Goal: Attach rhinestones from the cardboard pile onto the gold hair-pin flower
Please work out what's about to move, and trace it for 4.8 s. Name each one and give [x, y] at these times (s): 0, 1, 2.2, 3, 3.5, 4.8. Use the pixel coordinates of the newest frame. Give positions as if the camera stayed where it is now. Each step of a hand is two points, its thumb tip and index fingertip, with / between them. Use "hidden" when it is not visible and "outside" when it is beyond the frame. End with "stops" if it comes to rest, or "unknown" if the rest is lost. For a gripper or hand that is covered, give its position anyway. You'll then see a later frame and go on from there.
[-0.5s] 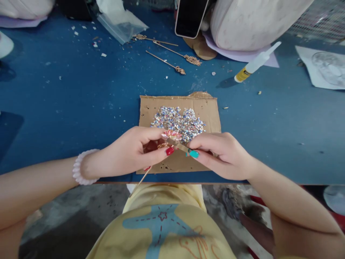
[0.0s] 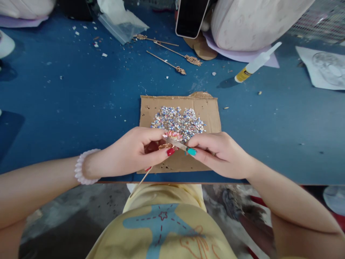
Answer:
gold hairpin with pink flower: [167, 143] [167, 142] [169, 145] [157, 152] [152, 153] [158, 155]
metal tweezers: [185, 148] [190, 145] [209, 122] [217, 104] [214, 108] [209, 120]
left hand: [171, 152]/[169, 158] [170, 151]/[165, 156] [165, 150]/[170, 157] [152, 155]/[153, 166] [147, 160]/[146, 168] [154, 161]/[155, 171]
right hand: [187, 150]/[192, 157] [191, 147]/[195, 155] [204, 124]/[207, 133] [205, 106]/[208, 105] [201, 111]/[204, 109] [198, 121]/[196, 124]

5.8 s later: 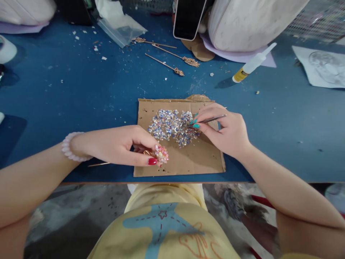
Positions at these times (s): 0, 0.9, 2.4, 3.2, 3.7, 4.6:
metal tweezers: [208, 120] [209, 119] [209, 120] [208, 120] [210, 120] [197, 119]
left hand: [154, 160]/[159, 170] [155, 160]/[157, 170] [155, 160]/[152, 170] [156, 162]/[151, 170] [156, 161]/[153, 170] [156, 163]/[155, 173]
right hand: [197, 122]/[194, 125] [198, 120]/[197, 124] [198, 121]/[195, 125] [196, 121]/[195, 125] [197, 121]/[195, 125] [187, 121]/[187, 124]

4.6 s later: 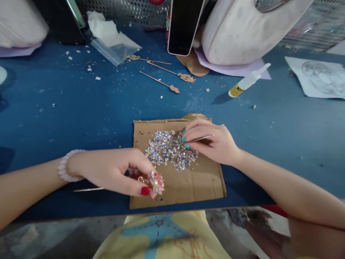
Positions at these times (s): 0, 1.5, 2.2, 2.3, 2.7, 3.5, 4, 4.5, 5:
gold hairpin with pink flower: [154, 183] [154, 187] [154, 187] [154, 187] [154, 187] [156, 182] [157, 177] [156, 172] [156, 172]
metal tweezers: [195, 140] [204, 140] [205, 139] [205, 136] [202, 137] [203, 136] [205, 133] [197, 175] [195, 176]
left hand: [153, 193]/[153, 203] [151, 196]/[152, 205] [151, 194]/[151, 205] [151, 194]/[147, 204] [151, 194]/[151, 205] [153, 192]/[153, 201] [153, 187]/[155, 194] [152, 182]/[155, 188] [152, 180]/[153, 187]
right hand: [185, 142]/[184, 145] [191, 141]/[190, 146] [192, 138]/[190, 144] [192, 137]/[190, 141] [191, 137]/[189, 142] [192, 136]/[188, 142] [192, 134]/[191, 138] [183, 173]/[185, 178] [183, 177]/[185, 179]

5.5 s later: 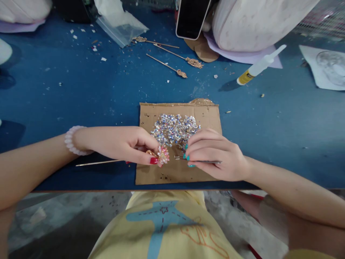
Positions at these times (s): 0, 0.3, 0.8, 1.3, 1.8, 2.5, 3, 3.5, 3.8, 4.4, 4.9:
gold hairpin with pink flower: [161, 155] [162, 155] [161, 156] [162, 156] [162, 155] [161, 156] [163, 156] [163, 158] [163, 158] [162, 160] [160, 162]
metal tweezers: [199, 160] [199, 159] [199, 159] [198, 158] [198, 156] [198, 157] [218, 149] [210, 155] [210, 156] [210, 145] [195, 145]
left hand: [157, 162]/[153, 169] [158, 162]/[156, 169] [158, 162]/[155, 170] [157, 163]/[156, 170] [156, 163]/[155, 170] [155, 163]/[155, 171] [158, 163]/[152, 172] [157, 165]/[151, 173] [158, 164]/[148, 172] [158, 164]/[141, 170] [155, 169]/[139, 172]
right hand: [186, 161]/[189, 163] [186, 161]/[188, 162] [185, 161]/[187, 162] [186, 160]/[188, 162] [186, 158]/[187, 161] [185, 158]/[188, 162] [196, 149]/[198, 157] [189, 154]/[190, 160] [189, 155]/[190, 162] [189, 146]/[191, 153] [181, 144]/[182, 151]

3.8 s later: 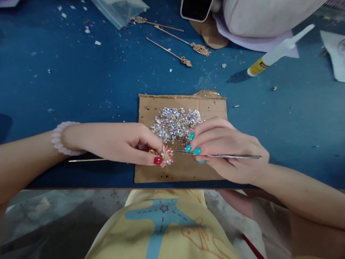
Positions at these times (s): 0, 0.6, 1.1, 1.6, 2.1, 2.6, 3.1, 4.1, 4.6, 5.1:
metal tweezers: [218, 155] [217, 143] [200, 142] [199, 144] [202, 140] [200, 137] [201, 137] [204, 127] [205, 126] [200, 126]
left hand: [159, 162]/[148, 169] [159, 162]/[140, 168] [156, 167]/[139, 170] [159, 167]/[139, 171] [155, 166]/[139, 171] [159, 163]/[140, 167] [159, 164]/[141, 169] [160, 165]/[141, 168] [159, 164]/[143, 171] [158, 164]/[148, 175]
right hand: [193, 154]/[194, 162] [193, 143]/[195, 152] [184, 141]/[185, 148] [183, 142]/[184, 149] [186, 138]/[185, 146] [186, 134]/[185, 142] [186, 134]/[184, 143] [189, 124]/[186, 131] [188, 124]/[184, 131] [186, 125]/[182, 133]

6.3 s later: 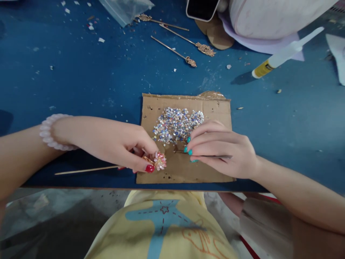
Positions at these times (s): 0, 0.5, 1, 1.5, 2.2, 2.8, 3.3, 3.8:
metal tweezers: [204, 155] [203, 151] [203, 148] [204, 148] [204, 148] [204, 153] [204, 152] [211, 150]
right hand: [189, 156]/[191, 159] [189, 152]/[190, 156] [189, 148]/[191, 154] [189, 149]/[191, 156] [189, 148]/[192, 156] [189, 156]/[192, 159] [188, 154]/[190, 158] [190, 152]/[193, 159]

